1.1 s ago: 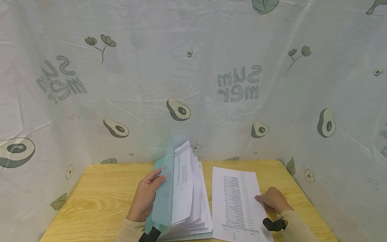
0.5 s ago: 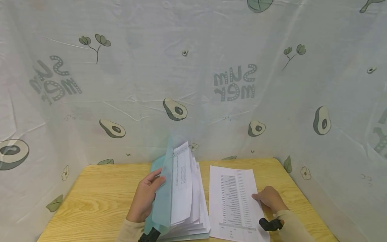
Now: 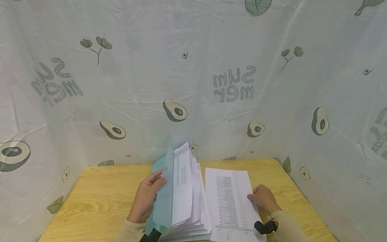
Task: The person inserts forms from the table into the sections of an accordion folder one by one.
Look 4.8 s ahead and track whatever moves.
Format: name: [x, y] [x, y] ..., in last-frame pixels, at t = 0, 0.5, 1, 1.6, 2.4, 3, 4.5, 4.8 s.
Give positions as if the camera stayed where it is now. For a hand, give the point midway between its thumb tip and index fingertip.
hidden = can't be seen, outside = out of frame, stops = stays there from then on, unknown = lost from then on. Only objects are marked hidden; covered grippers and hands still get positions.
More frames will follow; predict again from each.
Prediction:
white printed form with a table: [231, 204] [226, 199] [234, 194] [238, 181] [237, 184] [237, 180] [219, 192] [213, 193]
right hand: [255, 195] [249, 189] [256, 179] [262, 173] [263, 176] [262, 173] [241, 180] [232, 179]

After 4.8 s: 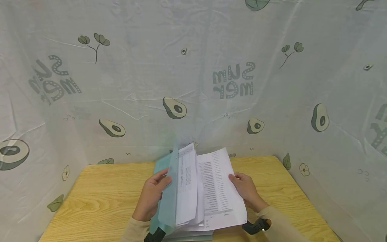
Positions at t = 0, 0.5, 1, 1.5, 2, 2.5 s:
white printed form with a table: [213, 190] [208, 191] [210, 191] [208, 191] [204, 194] hidden
right hand: [232, 176] [220, 178] [227, 189] [221, 191] [210, 190] [207, 190]

